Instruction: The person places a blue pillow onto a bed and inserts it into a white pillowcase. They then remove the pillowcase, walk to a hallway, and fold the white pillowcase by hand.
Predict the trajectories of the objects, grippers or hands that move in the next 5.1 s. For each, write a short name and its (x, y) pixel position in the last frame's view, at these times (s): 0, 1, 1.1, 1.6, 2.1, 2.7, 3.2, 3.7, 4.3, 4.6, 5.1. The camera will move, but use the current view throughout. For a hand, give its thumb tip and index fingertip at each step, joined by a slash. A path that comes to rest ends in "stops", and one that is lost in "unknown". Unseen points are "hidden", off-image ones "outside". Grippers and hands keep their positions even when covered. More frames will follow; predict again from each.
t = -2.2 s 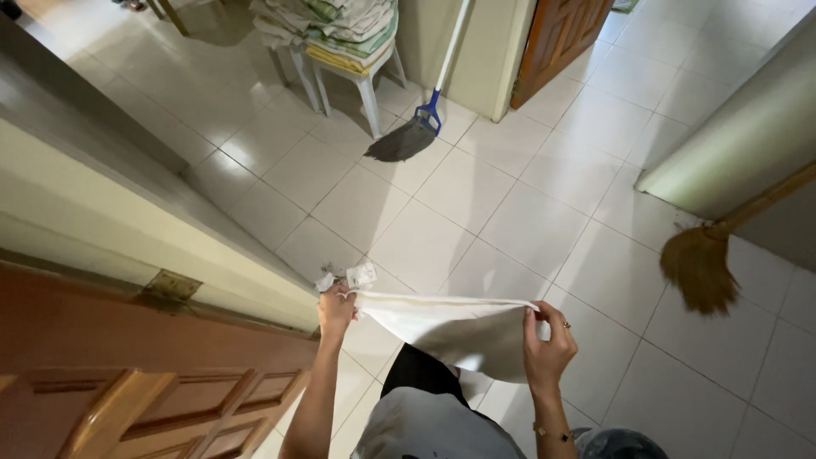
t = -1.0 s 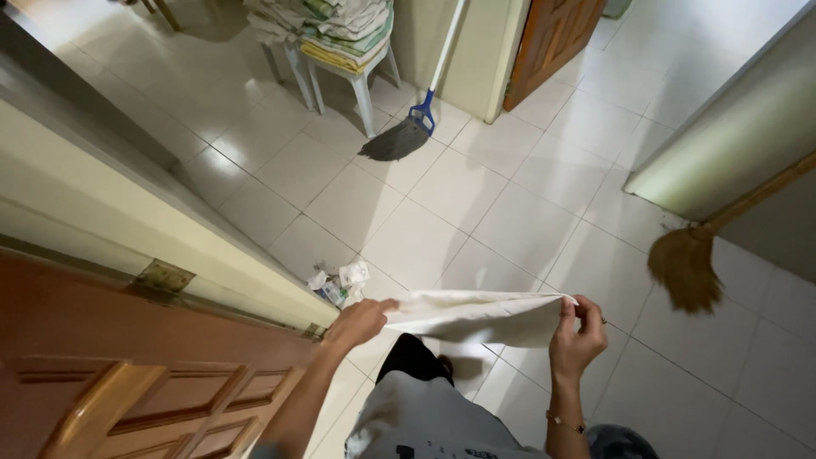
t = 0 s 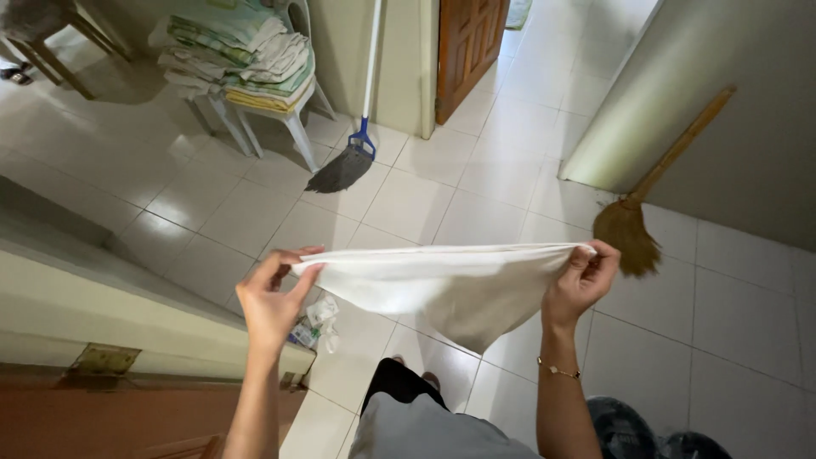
white pillowcase: (446, 283) (527, 436) (501, 441) (491, 420) (475, 406) (502, 315) (476, 321) (440, 346) (430, 322) (453, 326) (460, 340)
left hand: (319, 264)/(310, 260) (472, 438)/(461, 429) (508, 430)/(498, 421) (530, 401)/(490, 402) (490, 352)/(458, 318) (483, 400)/(482, 337) (391, 334)/(418, 313) (398, 365)/(398, 362) (382, 346)/(389, 346) (401, 370)/(411, 363) (406, 363)/(410, 360)
right hand: (583, 246)/(580, 248) (561, 437)/(529, 431) (526, 397)/(499, 394) (522, 414)/(503, 384) (503, 388)/(473, 343) (552, 290)/(559, 286) (558, 293)/(564, 286) (454, 320)/(469, 315) (469, 298)/(472, 302) (489, 292)/(488, 293) (498, 299)/(499, 300)

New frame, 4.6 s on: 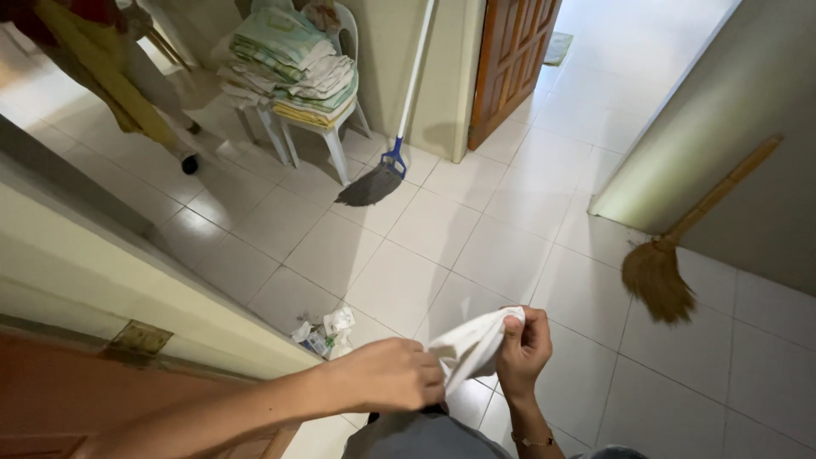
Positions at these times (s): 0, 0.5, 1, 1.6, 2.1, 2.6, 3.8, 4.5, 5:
white pillowcase: (472, 347) (477, 363) (496, 350) (511, 350) (501, 347) (481, 351) (424, 339) (408, 328) (407, 329)
left hand: (417, 385)/(427, 379) (421, 379)/(425, 377) (470, 383)/(483, 368) (469, 374)/(482, 368) (449, 360)/(479, 354) (429, 351)/(434, 349) (392, 307)/(406, 304) (387, 290)/(392, 291) (383, 301)/(389, 302)
right hand: (510, 317)/(509, 318) (519, 325)/(519, 327) (547, 313)/(547, 318) (566, 312)/(565, 318) (549, 317)/(549, 323) (524, 315)/(524, 322) (455, 363)/(441, 349) (426, 372)/(436, 371) (425, 370)/(437, 371)

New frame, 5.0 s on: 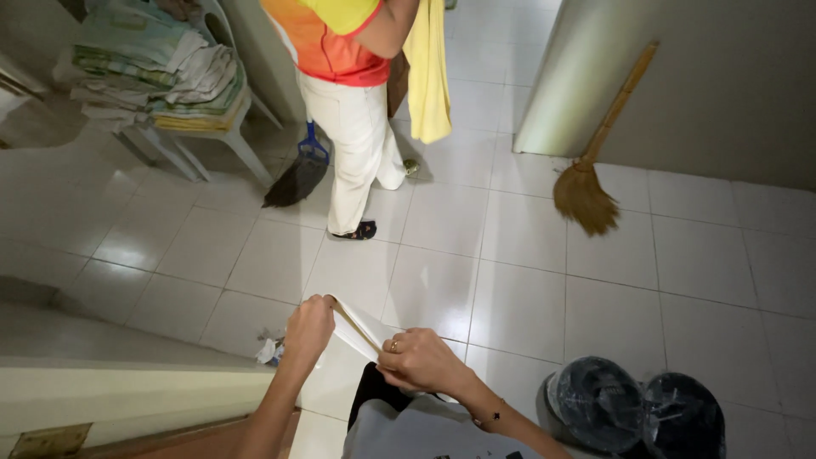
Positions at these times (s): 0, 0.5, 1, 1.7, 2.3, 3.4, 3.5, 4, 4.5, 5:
white pillowcase: (357, 329) (362, 327) (379, 323) (375, 323) (373, 328) (373, 338) (385, 346) (431, 362) (482, 312) (428, 322)
left hand: (327, 307)/(334, 305) (332, 299)/(339, 298) (341, 314)/(334, 313) (326, 315)/(327, 306) (319, 315)/(322, 304) (349, 327)/(348, 317) (373, 334)/(375, 325) (405, 355)/(401, 347) (351, 358)/(358, 343) (222, 344)/(228, 347)
right hand: (382, 367)/(394, 364) (385, 363)/(396, 361) (415, 323)/(425, 320) (420, 322)/(431, 317) (420, 329)/(440, 333) (409, 333)/(406, 302) (393, 349)/(387, 313) (423, 328)/(416, 323) (582, 273)/(574, 265) (590, 252)/(589, 250)

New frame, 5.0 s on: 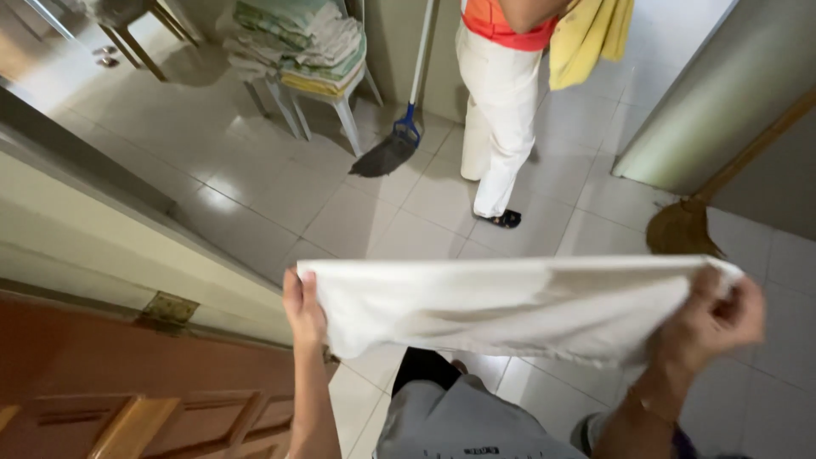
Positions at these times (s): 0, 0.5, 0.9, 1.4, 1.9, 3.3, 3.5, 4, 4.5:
white pillowcase: (504, 306) (475, 293) (478, 369) (558, 389) (439, 315) (439, 264) (430, 330) (432, 280) (442, 300)
left hand: (311, 273)/(314, 277) (353, 264)/(336, 259) (473, 358)/(489, 329) (499, 384)/(511, 380) (387, 282)/(400, 274) (376, 293)/(393, 295) (372, 285)/(409, 277) (374, 275)/(393, 252) (374, 274)/(373, 277)
right hand: (705, 281)/(702, 279) (608, 255)/(608, 262) (472, 342)/(469, 334) (588, 348)/(586, 315) (507, 281)/(462, 262) (486, 292)/(478, 298) (481, 279)/(467, 272) (490, 255)/(486, 250) (513, 278)/(508, 282)

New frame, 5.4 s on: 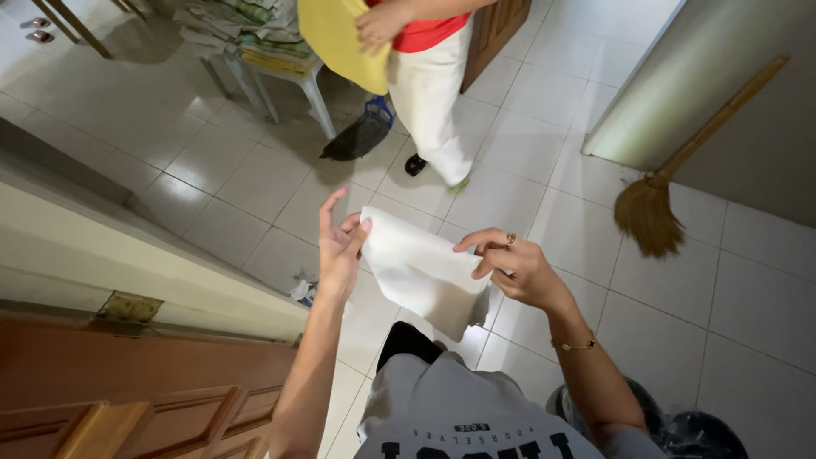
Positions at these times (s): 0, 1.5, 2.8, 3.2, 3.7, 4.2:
white pillowcase: (426, 273) (391, 288) (431, 327) (430, 321) (443, 343) (448, 331)
left hand: (369, 223)/(352, 196) (351, 256)/(350, 241) (428, 330)/(432, 318) (412, 320)/(425, 311) (412, 321)/(421, 316) (415, 349)/(420, 338)
right hand: (492, 260)/(487, 275) (471, 302)/(466, 299) (443, 335)/(444, 314) (441, 339)/(448, 322) (441, 348)/(452, 338) (465, 357)/(483, 348)

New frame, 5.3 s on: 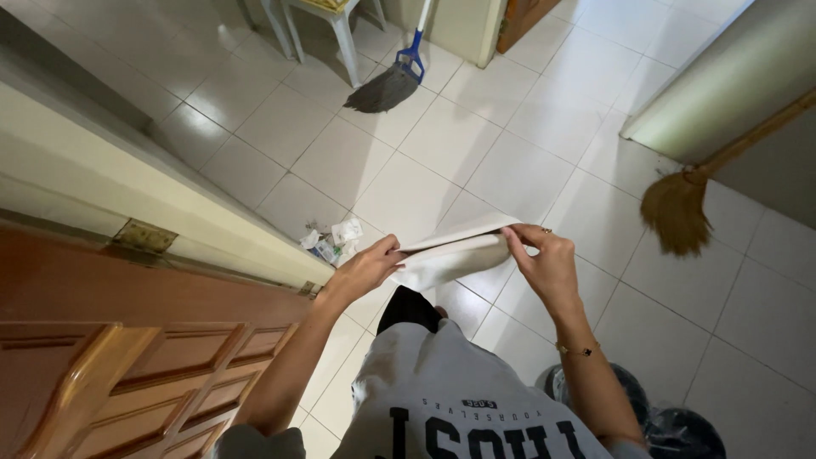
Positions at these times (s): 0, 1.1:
white pillowcase: (454, 252) (391, 241)
left hand: (401, 269)/(402, 259) (331, 212)/(333, 204)
right hand: (506, 232)/(509, 226) (458, 282)/(457, 272)

